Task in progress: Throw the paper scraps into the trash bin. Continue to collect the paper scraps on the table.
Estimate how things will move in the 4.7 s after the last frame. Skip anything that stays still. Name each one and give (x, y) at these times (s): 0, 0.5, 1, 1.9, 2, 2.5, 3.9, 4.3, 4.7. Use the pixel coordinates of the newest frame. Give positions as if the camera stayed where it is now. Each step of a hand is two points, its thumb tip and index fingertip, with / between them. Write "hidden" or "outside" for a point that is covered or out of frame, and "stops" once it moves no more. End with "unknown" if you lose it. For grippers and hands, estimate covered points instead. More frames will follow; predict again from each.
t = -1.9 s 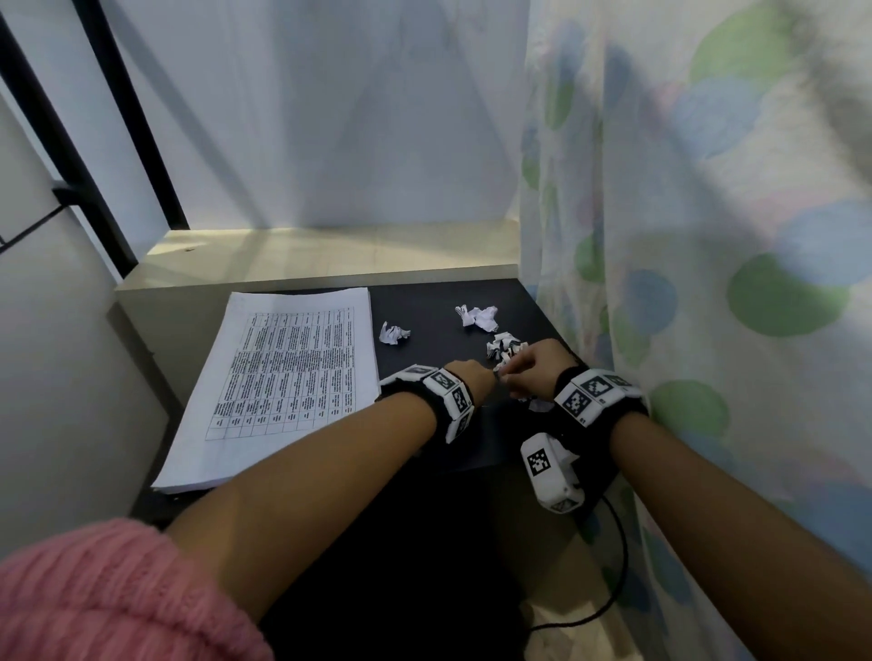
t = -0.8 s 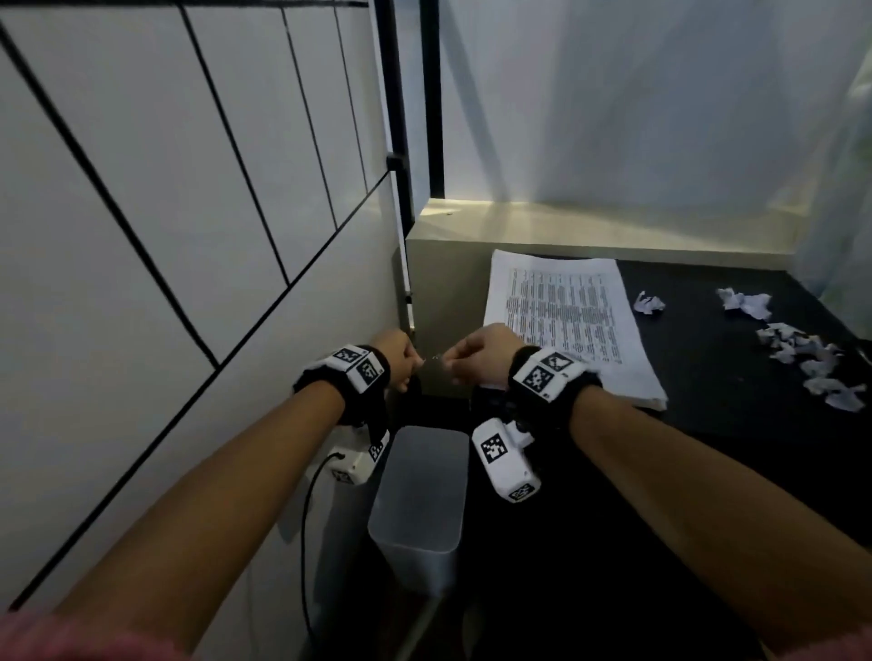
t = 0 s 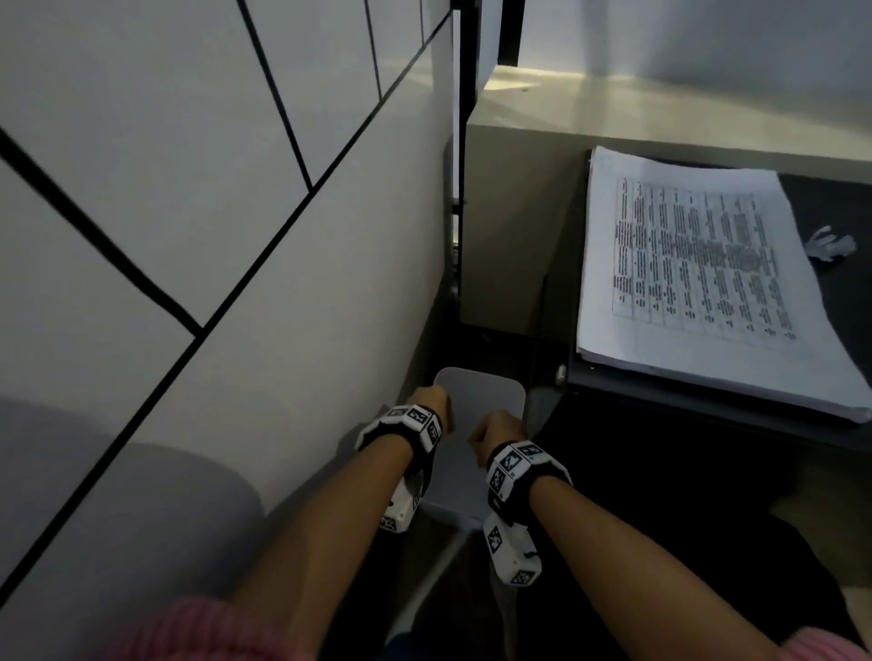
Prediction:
left hand: (445, 424)/(445, 421) (463, 445)/(435, 430) (455, 377)/(446, 365) (825, 279)/(826, 252) (845, 271)/(847, 245) outside outside outside outside
right hand: (475, 442)/(480, 440) (465, 444)/(462, 452) (472, 405)/(465, 352) outside outside outside outside outside outside

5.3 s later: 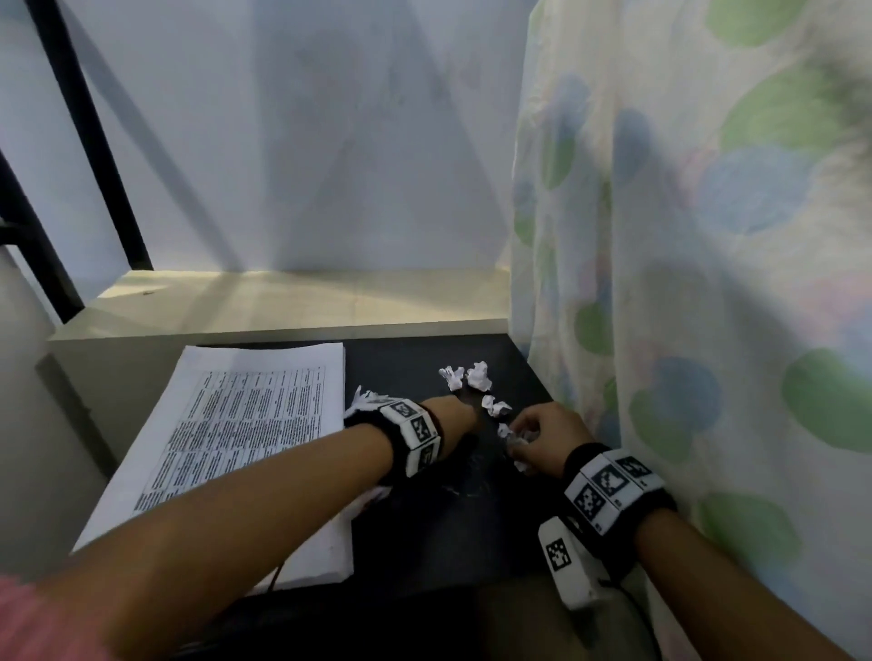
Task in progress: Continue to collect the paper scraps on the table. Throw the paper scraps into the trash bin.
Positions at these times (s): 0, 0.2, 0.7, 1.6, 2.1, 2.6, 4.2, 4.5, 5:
bunch of white paper scraps: (512, 438) (499, 451) (482, 453) (487, 485) (471, 492) (465, 494) (449, 467) (166, 520) outside
left hand: (454, 436)/(468, 429) (454, 474)/(469, 473) (442, 448)/(445, 441) (456, 492)/(449, 461) (457, 476)/(453, 462) (455, 485)/(444, 470) (363, 457)/(359, 442) (72, 501)/(6, 545) outside
right hand: (505, 440)/(505, 440) (498, 448)/(496, 444) (484, 451)/(483, 448) (493, 487)/(489, 480) (467, 495)/(476, 479) (471, 491)/(472, 475) (447, 453)/(451, 491) (185, 500)/(197, 542) outside

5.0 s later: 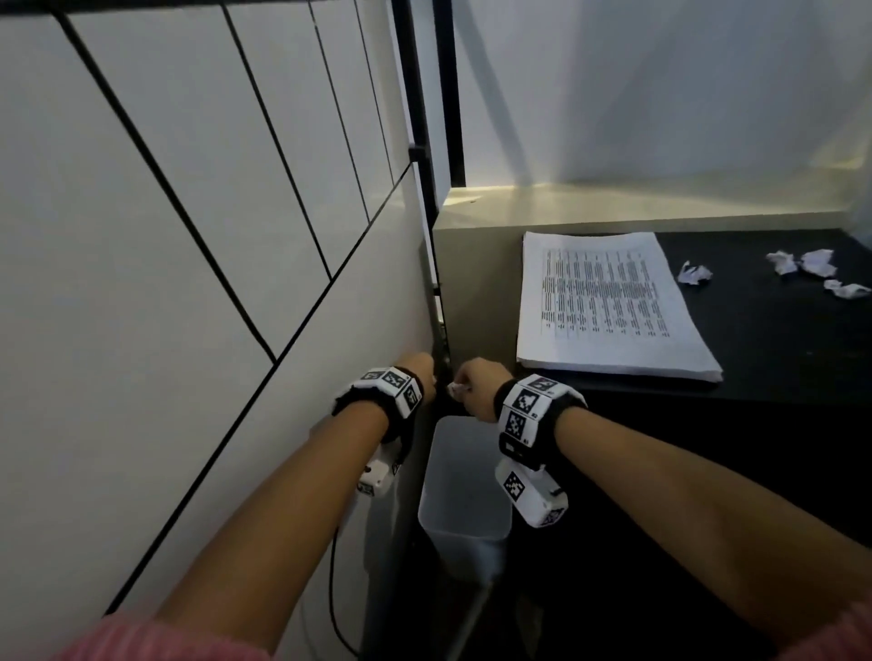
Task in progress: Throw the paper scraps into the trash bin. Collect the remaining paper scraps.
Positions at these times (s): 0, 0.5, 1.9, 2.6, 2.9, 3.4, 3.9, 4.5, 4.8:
crumpled white paper scrap: (781, 262) (781, 262) (781, 262) (781, 262) (781, 262) (797, 266) (796, 310) (822, 328) (822, 328)
crumpled white paper scrap: (817, 263) (817, 263) (817, 263) (817, 263) (815, 262) (800, 285) (823, 312) (826, 331) (832, 291)
small crumpled paper scrap: (846, 289) (846, 289) (846, 289) (846, 289) (846, 289) (854, 311) (863, 337) hidden hidden
bunch of white paper scraps: (456, 390) (465, 439) hidden hidden hidden hidden hidden hidden hidden
left hand: (431, 379)/(419, 380) (434, 431)/(430, 432) (507, 298)/(496, 299) (707, 282)/(697, 269) (717, 268)/(713, 253) (778, 271)/(780, 266) (762, 296)/(754, 289) (769, 310)/(756, 310) (842, 337)/(785, 325)
right hand: (451, 388)/(458, 395) (454, 437)/(466, 438) (617, 330)/(592, 326) (829, 343)/(800, 337) (828, 256)/(814, 250) (815, 280)/(812, 276) (841, 306)/(817, 303) (831, 329)/(818, 326) (836, 287)/(823, 288)

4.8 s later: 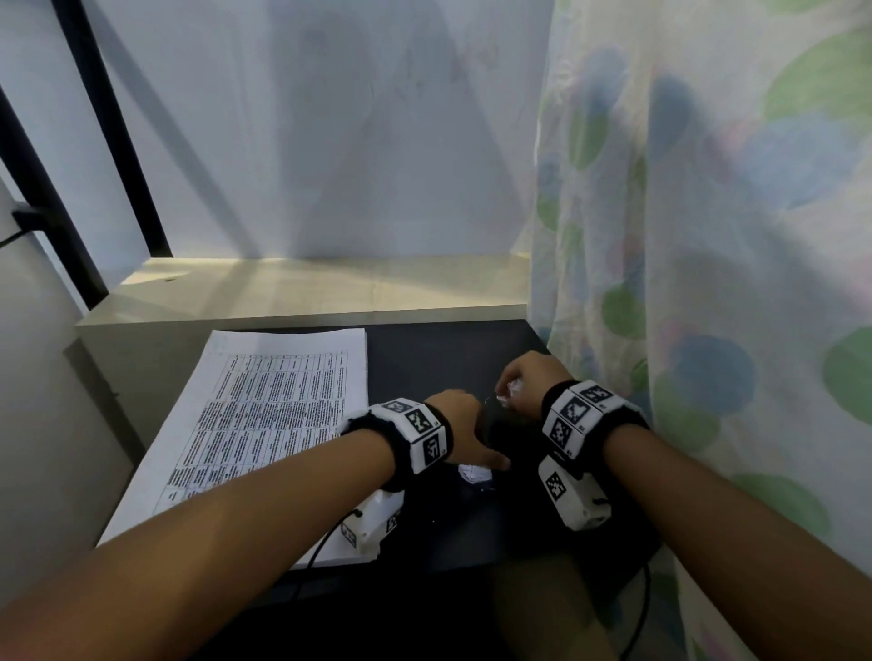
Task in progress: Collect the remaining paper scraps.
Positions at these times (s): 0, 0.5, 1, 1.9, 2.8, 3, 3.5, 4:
crumpled white paper scrap: (474, 473) (445, 432) (457, 457) (466, 485) (463, 486) (482, 491) (469, 487) (456, 482)
crumpled white paper scrap: (511, 391) (490, 425) (521, 451) (489, 476) (519, 443) (523, 449) stops
left hand: (504, 459)/(468, 441) (445, 431)/(447, 418) (453, 458)/(458, 448) (460, 482)/(464, 458) (458, 489)/(464, 457) (481, 487)/(480, 457) (498, 470)/(493, 458) (464, 450)/(448, 435)
right hand: (503, 398)/(496, 396) (494, 427)/(480, 428) (518, 454)/(517, 452) (487, 478)/(480, 470) (508, 441)/(510, 453) (511, 448)/(513, 452) (519, 450)/(520, 453) (522, 448)/(525, 452)

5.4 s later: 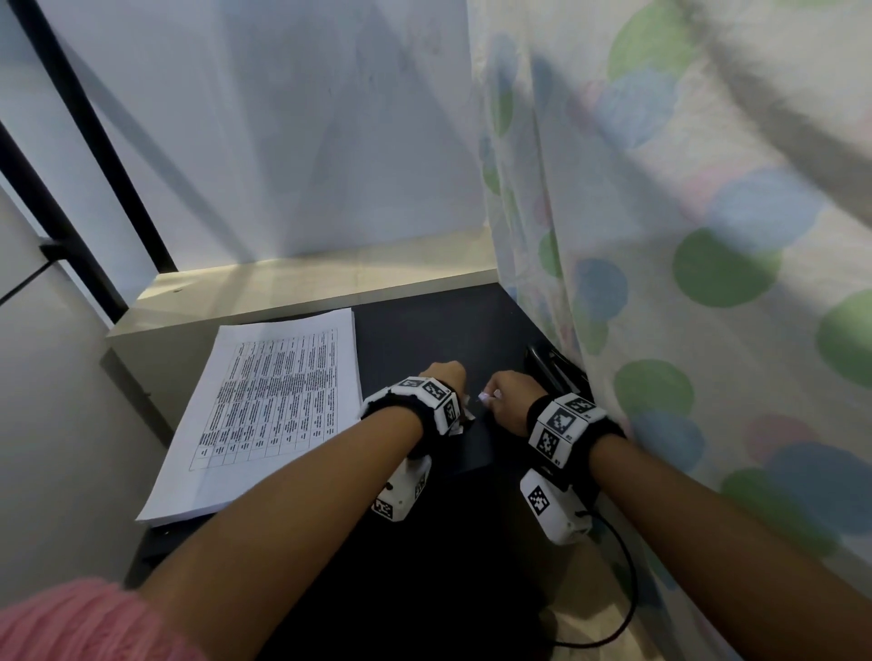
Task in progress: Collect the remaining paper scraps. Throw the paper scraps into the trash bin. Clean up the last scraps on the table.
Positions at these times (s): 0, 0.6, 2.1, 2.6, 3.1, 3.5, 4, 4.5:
crumpled white paper scrap: (466, 412) (448, 401) (86, 619) (161, 629) hidden hidden hidden hidden
left hand: (461, 402)/(449, 387) (449, 398)/(438, 387) (84, 627)/(71, 638) (160, 624)/(153, 610) (135, 636)/(131, 627) (78, 566)/(81, 547) (287, 443)/(300, 425) (414, 445)/(417, 439)
right hand: (484, 391)/(490, 399) (491, 392)/(497, 399) (107, 631)/(125, 607) (169, 619)/(170, 649) (135, 632)/(137, 648) (47, 624)/(63, 575) (377, 442)/(369, 441) (470, 421)/(466, 412)

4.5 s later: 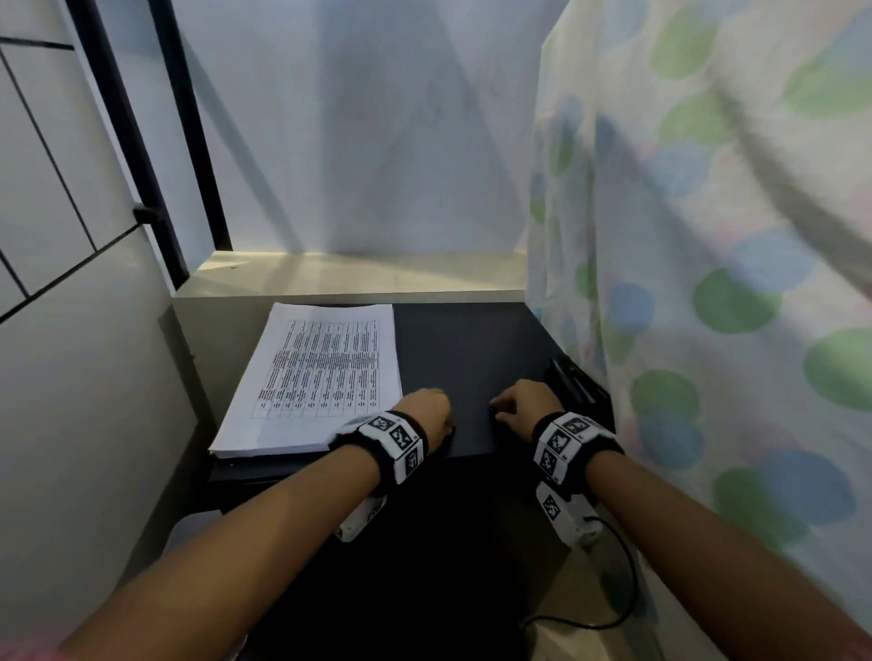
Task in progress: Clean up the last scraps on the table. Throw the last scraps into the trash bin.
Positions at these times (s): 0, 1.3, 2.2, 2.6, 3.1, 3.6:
left hand: (448, 425)/(447, 422) (447, 429)/(446, 417) (435, 399)/(434, 398) (368, 375)/(372, 388) (184, 452)/(179, 476) (146, 549)/(133, 573)
right hand: (497, 413)/(493, 406) (478, 400)/(478, 407) (480, 397)/(485, 403) (482, 405)/(484, 414) (244, 435)/(244, 435) (168, 554)/(179, 543)

